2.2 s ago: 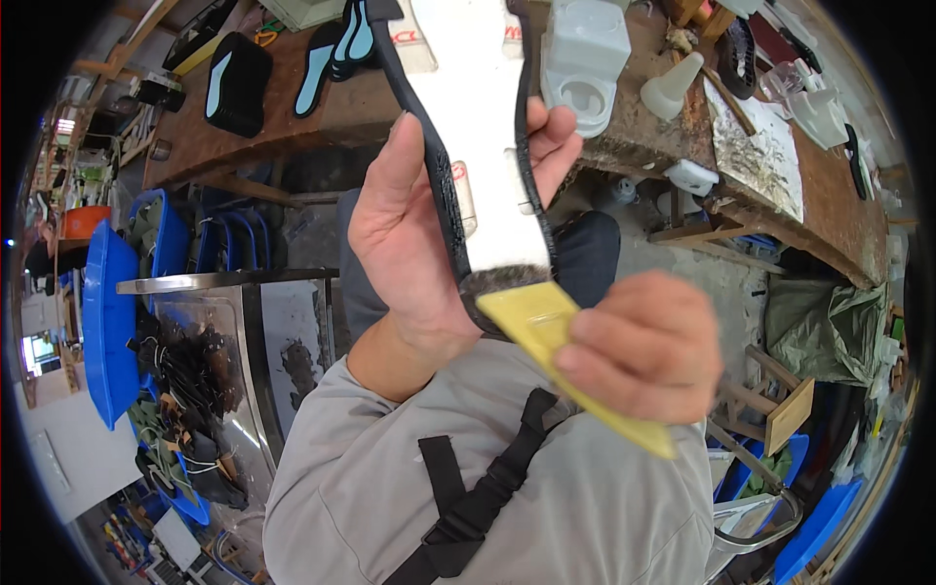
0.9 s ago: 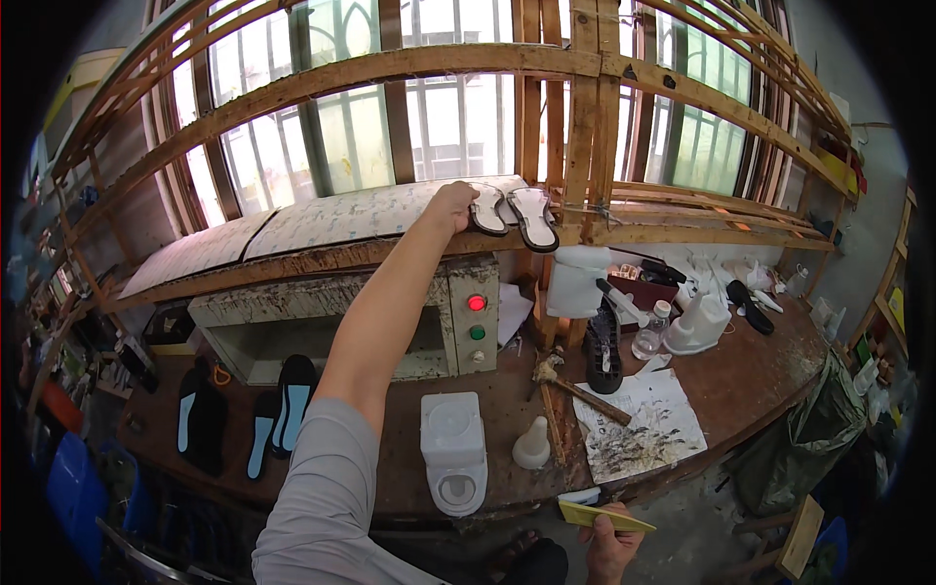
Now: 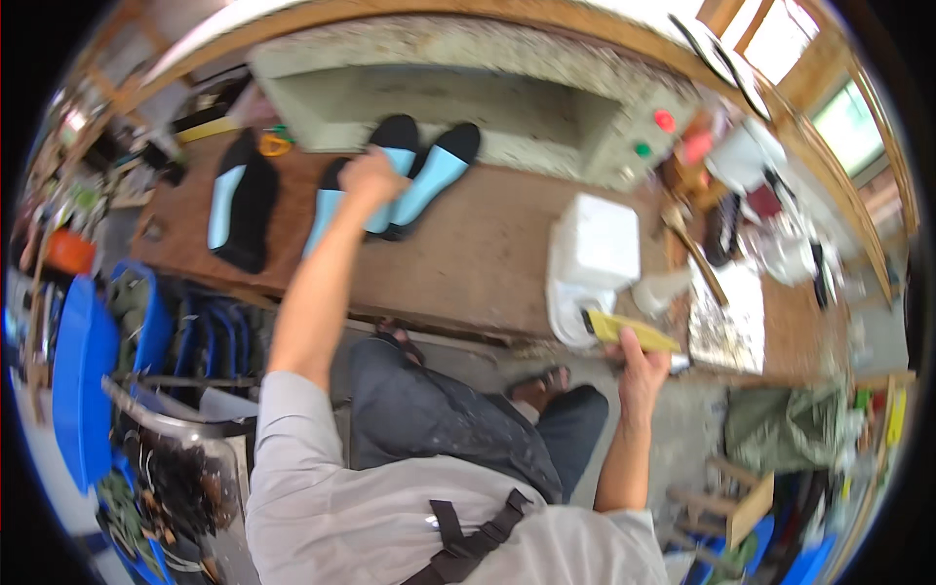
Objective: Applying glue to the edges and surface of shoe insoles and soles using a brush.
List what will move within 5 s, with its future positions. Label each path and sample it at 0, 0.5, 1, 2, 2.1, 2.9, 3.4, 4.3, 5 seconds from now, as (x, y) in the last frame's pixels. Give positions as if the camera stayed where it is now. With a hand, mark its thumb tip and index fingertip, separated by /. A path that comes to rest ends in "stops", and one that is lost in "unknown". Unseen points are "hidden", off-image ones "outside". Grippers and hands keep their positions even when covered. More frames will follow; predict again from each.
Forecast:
black-edged white insole: (389, 164) (438, 230) (485, 330) (530, 409) (531, 410) (543, 434) (549, 433) (548, 441) (548, 481)
yellow glue brush: (630, 331) (610, 328) (620, 329) (624, 492) (625, 493) (640, 494) (643, 491) (618, 499) (635, 544)
left hand: (404, 187)/(373, 161) (432, 247)/(446, 203) (492, 308)/(476, 286) (513, 361)/(521, 364) (513, 362)/(521, 364) (518, 417)/(531, 382) (526, 458)/(541, 410) (523, 515)/(545, 457) (515, 555)/(535, 498)
right hand: (625, 331)/(623, 326) (600, 329)/(602, 322) (612, 324)/(610, 323) (622, 494)/(611, 483) (625, 496)/(613, 485) (639, 503)/(641, 484) (640, 499)/(645, 481) (617, 507)/(627, 490) (635, 541)/(632, 534)

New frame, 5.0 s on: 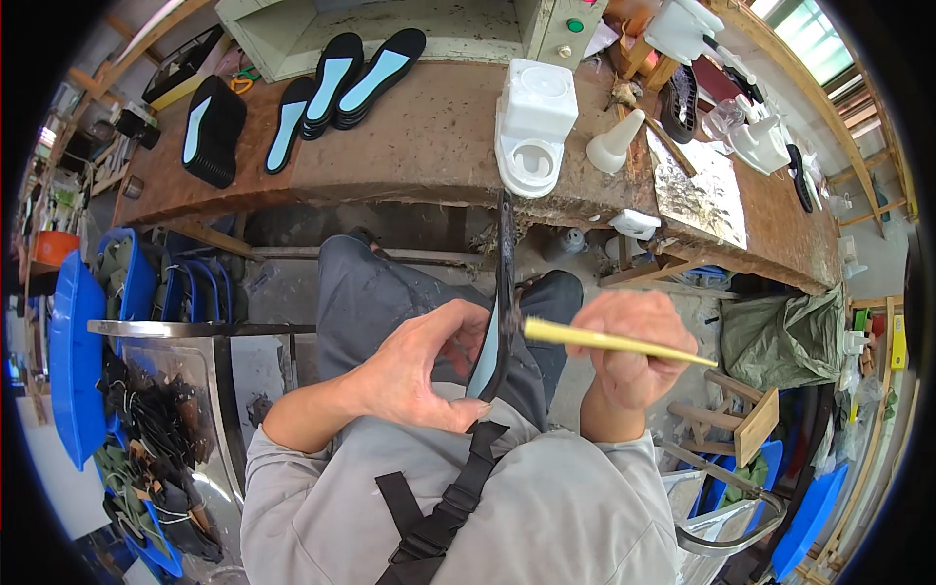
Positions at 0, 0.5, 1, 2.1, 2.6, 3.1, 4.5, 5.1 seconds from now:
black-edged white insole: (500, 304) (439, 245) (442, 273) (428, 211) (454, 212) (458, 210) (459, 245) (464, 266)
yellow glue brush: (614, 344) (543, 310) (541, 257) (571, 175) (569, 165) (478, 238) (600, 207) (582, 233)
left hand: (477, 410)/(491, 330) (451, 338)/(463, 282) (441, 278)/(429, 218) (420, 255)/(437, 222) (436, 261)/(453, 218) (420, 293)/(450, 232) (422, 333)/(439, 251) (420, 361)/(448, 287)
right hand: (613, 339)/(607, 328) (518, 316)/(534, 294) (541, 267)/(535, 239) (565, 172)/(564, 171) (567, 160)/(561, 161) (477, 249)/(473, 218) (579, 223)/(581, 206) (557, 231)/(568, 210)

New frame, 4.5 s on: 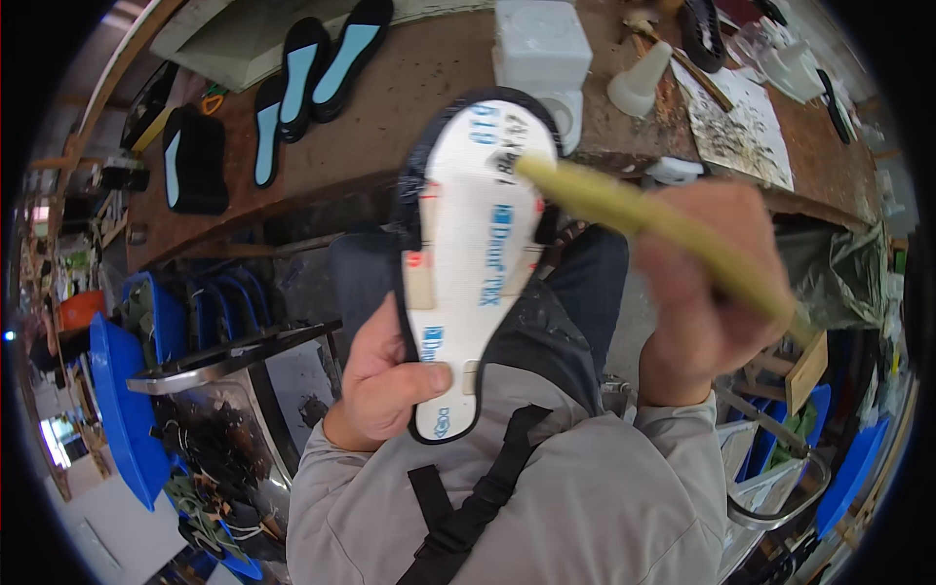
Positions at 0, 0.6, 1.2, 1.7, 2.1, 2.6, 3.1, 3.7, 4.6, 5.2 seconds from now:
black-edged white insole: (471, 263) (482, 280) (463, 249) (442, 228) (441, 211) (469, 205) (480, 232) (443, 234) (478, 216) (454, 237)
yellow glue brush: (651, 227) (627, 276) (627, 110) (645, 70) (581, 132) (571, 117) (536, 256) (647, 171) (543, 238) (618, 284)
left hand: (441, 381)/(448, 272) (449, 389)/(467, 312) (438, 347)/(444, 275) (418, 323)/(431, 248) (438, 273)/(435, 216) (457, 284)/(457, 217) (451, 324)/(458, 268) (438, 333)/(430, 254) (451, 335)/(460, 230) (419, 360)/(426, 244)
right hand: (622, 254)/(624, 224) (592, 271)/(607, 244) (608, 143)/(605, 114) (642, 79)/(635, 70) (574, 131)/(573, 125) (572, 107)/(567, 106) (527, 257)/(513, 219) (641, 165)/(639, 137) (510, 261)/(519, 220) (580, 270)/(592, 224)

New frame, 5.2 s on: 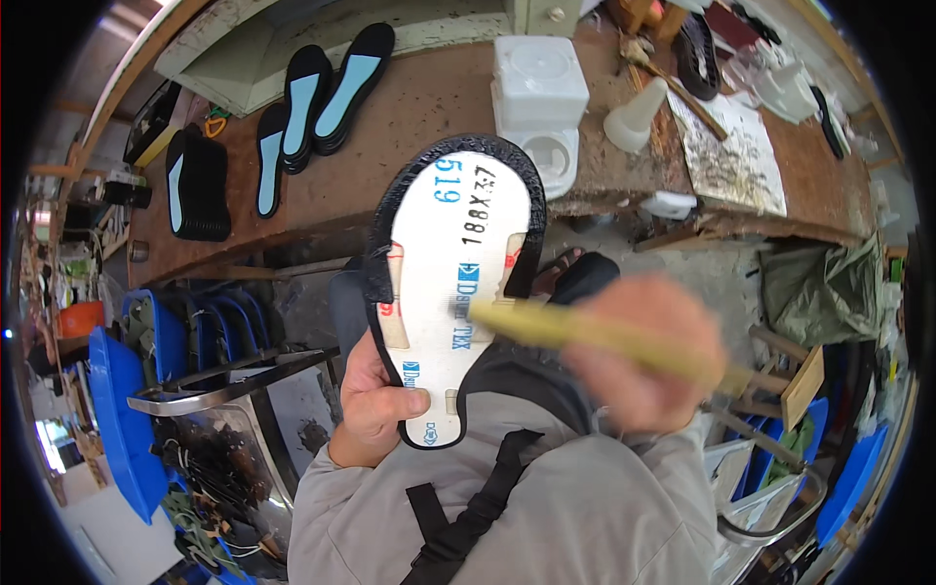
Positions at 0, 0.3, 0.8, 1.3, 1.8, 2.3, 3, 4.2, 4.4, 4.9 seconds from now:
black-edged white insole: (450, 285) (440, 288) (424, 250) (396, 231) (390, 227) (400, 281) (429, 317) (480, 330) (458, 308) (406, 298)
yellow glue brush: (600, 339) (615, 294) (637, 179) (574, 168) (590, 171) (551, 340) (583, 406) (606, 405) (572, 388) (509, 432)
left hand: (419, 400)/(423, 291) (418, 397)/(406, 276) (386, 267)/(426, 233) (381, 257)/(408, 220) (380, 237)/(387, 205) (371, 277)/(400, 233) (368, 266)/(416, 266) (414, 269)/(479, 260) (397, 276)/(473, 259) (337, 368)/(438, 258)
right hand: (566, 325)/(576, 286) (600, 291)/(603, 252) (623, 183)/(619, 175) (559, 168)/(559, 163) (590, 165)/(581, 169) (542, 344)/(542, 319) (593, 424)/(580, 384) (603, 425)/(602, 385) (566, 411)/(563, 383) (506, 433)/(508, 416)

